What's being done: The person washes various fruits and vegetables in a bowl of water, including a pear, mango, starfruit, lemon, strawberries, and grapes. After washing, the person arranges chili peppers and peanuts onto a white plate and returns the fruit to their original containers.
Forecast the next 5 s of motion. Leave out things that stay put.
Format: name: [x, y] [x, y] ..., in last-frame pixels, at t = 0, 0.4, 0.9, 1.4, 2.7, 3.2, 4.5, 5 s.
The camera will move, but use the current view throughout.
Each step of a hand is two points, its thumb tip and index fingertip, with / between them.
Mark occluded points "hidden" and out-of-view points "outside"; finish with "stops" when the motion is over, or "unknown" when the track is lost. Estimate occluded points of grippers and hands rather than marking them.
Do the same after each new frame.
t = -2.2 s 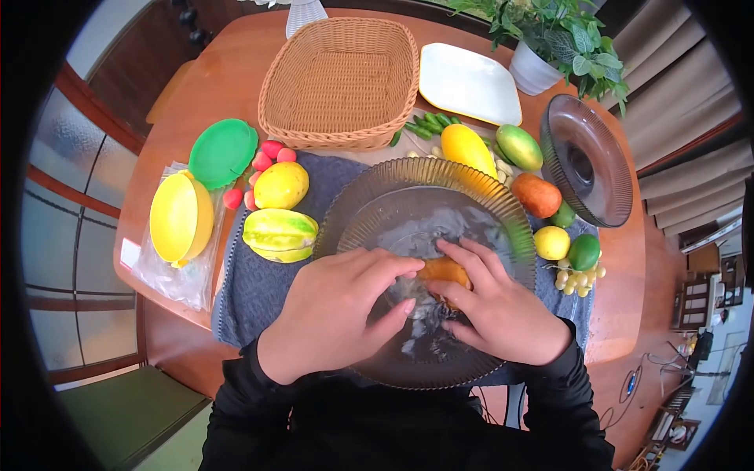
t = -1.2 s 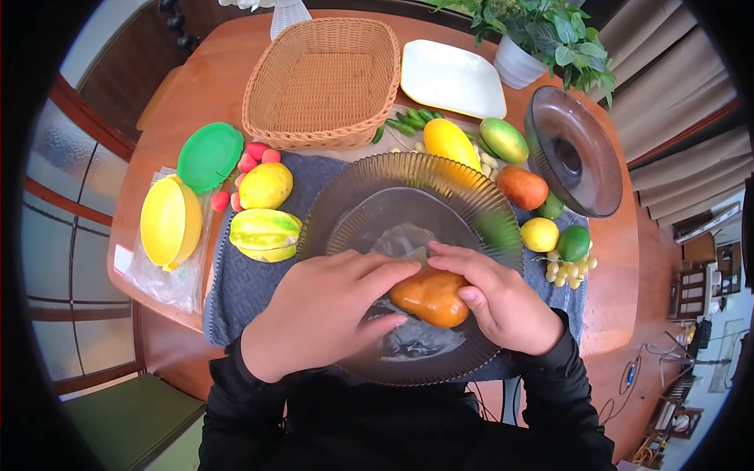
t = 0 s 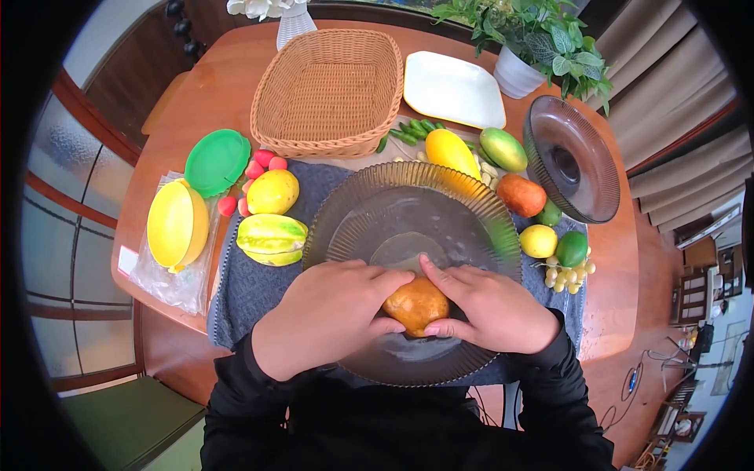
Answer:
brown pear: [416, 304] [423, 304] [422, 290] [420, 286] [427, 282] [434, 285] [427, 284] [427, 280]
left hand: [400, 330]/[407, 280] [406, 322]/[376, 298] [410, 313]/[395, 271] [405, 317]/[404, 254] [396, 302]/[404, 266] [397, 315]/[408, 286] [399, 318]/[417, 262] [396, 312]/[398, 257]
right hand: [428, 332]/[424, 258] [430, 337]/[418, 266] [438, 330]/[434, 238] [445, 315]/[433, 237] [441, 314]/[421, 261] [440, 310]/[427, 257] [429, 319]/[439, 241] [435, 319]/[446, 225]

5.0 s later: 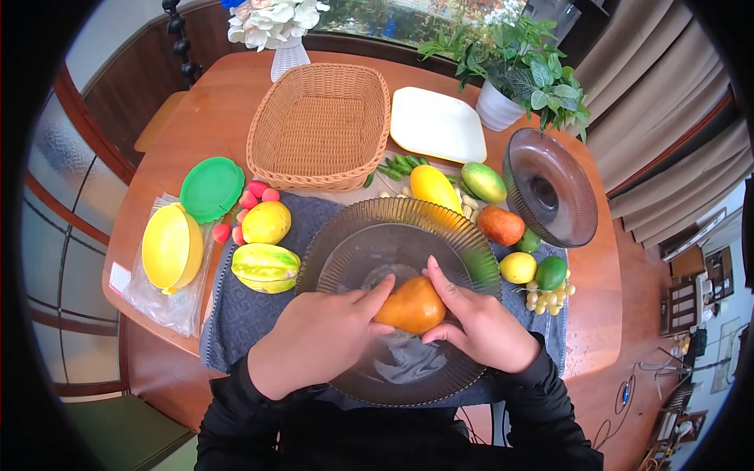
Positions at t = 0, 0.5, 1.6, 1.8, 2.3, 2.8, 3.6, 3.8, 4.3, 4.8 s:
brown pear: [412, 306] [409, 302] [406, 296] [404, 296] [399, 292] [398, 285] [388, 297] [390, 297] [415, 304] [420, 298]
left hand: [384, 336]/[385, 286] [383, 326]/[385, 285] [389, 320]/[390, 286] [395, 328]/[389, 286] [384, 319]/[384, 279] [371, 317]/[378, 266] [367, 318]/[372, 276] [368, 318]/[374, 281] [363, 317]/[386, 287] [368, 320]/[386, 285]
right hand: [421, 342]/[429, 255] [419, 337]/[425, 257] [423, 338]/[422, 272] [423, 335]/[423, 271] [425, 327]/[427, 267] [433, 323]/[441, 265] [425, 331]/[431, 270] [424, 335]/[430, 274] [427, 336]/[439, 281] [430, 339]/[438, 287]

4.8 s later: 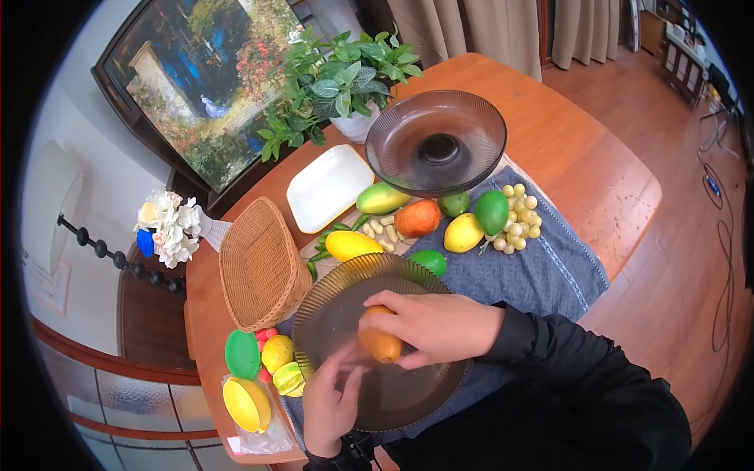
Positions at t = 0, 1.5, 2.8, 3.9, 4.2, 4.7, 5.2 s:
brown pear: [381, 334] [375, 318] [355, 304] stops
green lime: [491, 211] [491, 211] [485, 210] [406, 344] [407, 346] [405, 351] [407, 356]
left hand: [358, 372]/[353, 342] [372, 373]/[359, 367] [367, 373]/[359, 358] stops
right hand: [399, 362]/[367, 326] [395, 339]/[386, 317] [490, 237]/[477, 206] [429, 357]/[396, 335] [422, 354]/[400, 336] [420, 362]/[397, 346] [399, 379]/[412, 351]

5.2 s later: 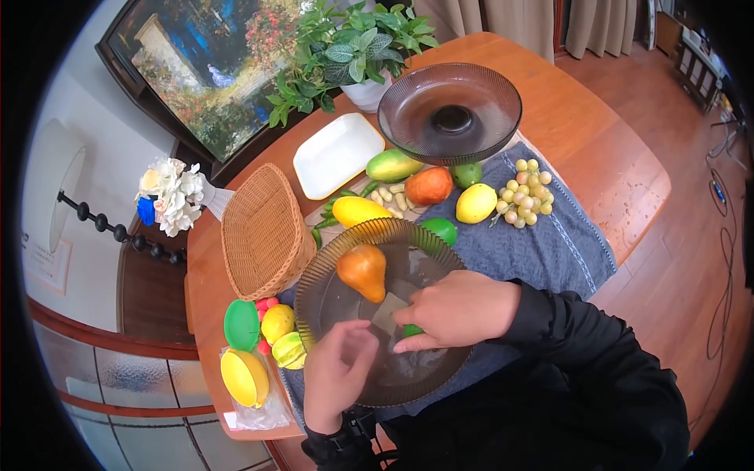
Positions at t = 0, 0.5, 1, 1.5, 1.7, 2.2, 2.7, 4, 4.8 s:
green lime: [413, 327] [417, 328] [402, 321] [405, 324] [405, 326] [386, 329] [411, 232] [463, 91] [472, 92]
right hand: [405, 351]/[418, 323] [425, 355]/[416, 314] [424, 329]/[385, 306] [415, 342]/[384, 313] [410, 351]/[390, 315] [403, 344]/[384, 308] [419, 259]/[383, 207] [460, 99]/[463, 82] [488, 215]/[469, 199]

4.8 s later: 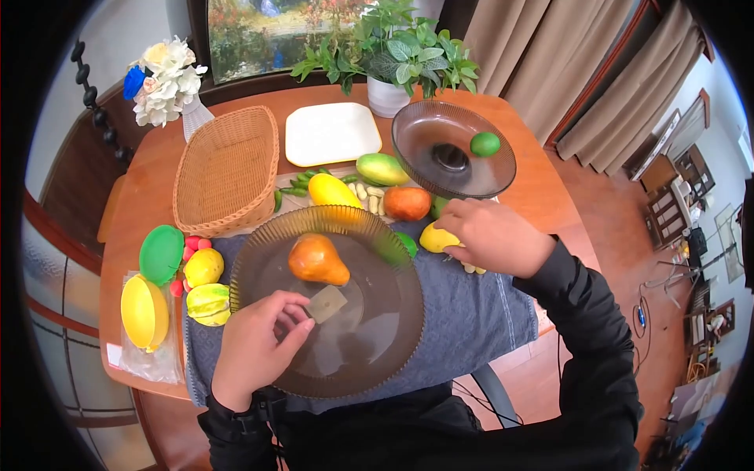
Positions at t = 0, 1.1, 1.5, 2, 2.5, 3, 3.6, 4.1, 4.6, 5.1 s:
green lime: [399, 246] [369, 310] [358, 319] [355, 315] [355, 331] [354, 325] [342, 309] [333, 308] [398, 234] [490, 155]
left hand: [310, 326]/[302, 307] [310, 324]/[302, 304] [310, 326]/[302, 304] [309, 325]/[304, 303] [311, 325]/[304, 303] [311, 326]/[304, 303] [310, 325]/[304, 304] [300, 319]/[300, 304] [287, 313]/[291, 304] [293, 315]/[294, 306]
right hand: [456, 249]/[445, 228] [384, 325]/[371, 286] [359, 339]/[345, 314] [359, 330]/[344, 311] [345, 340]/[351, 324] [343, 347]/[352, 313] [345, 334]/[327, 299] [350, 336]/[322, 287] [399, 261]/[402, 196] [491, 172]/[488, 145]

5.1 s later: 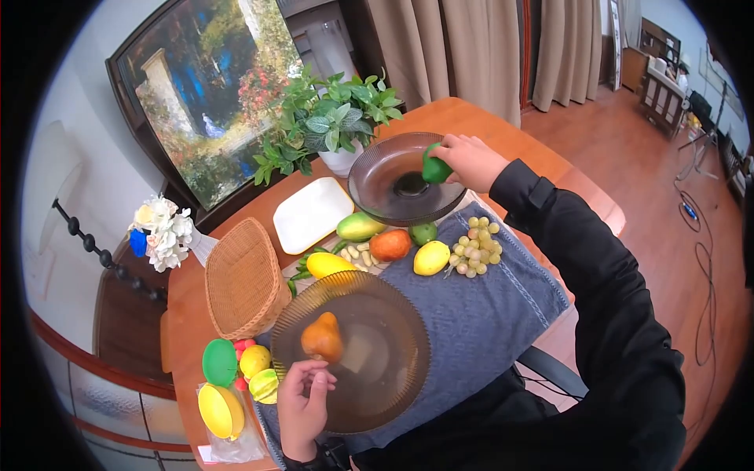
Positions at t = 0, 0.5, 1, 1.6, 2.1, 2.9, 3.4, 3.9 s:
mottled dark green round fruit: [423, 232] [423, 232] [423, 232] [423, 232] [423, 232] [423, 232] [425, 239] [366, 334]
small yellow lemon: [431, 258] [431, 258] [431, 258] [427, 264] [430, 260] [429, 264] [434, 276] [430, 268]
right hand: [448, 179]/[432, 158] [454, 173]/[445, 159] [443, 167]/[440, 154] [432, 283]/[422, 259] [422, 277]/[422, 239] [420, 275]/[420, 245] [426, 288]/[423, 258] [403, 369]/[381, 348]

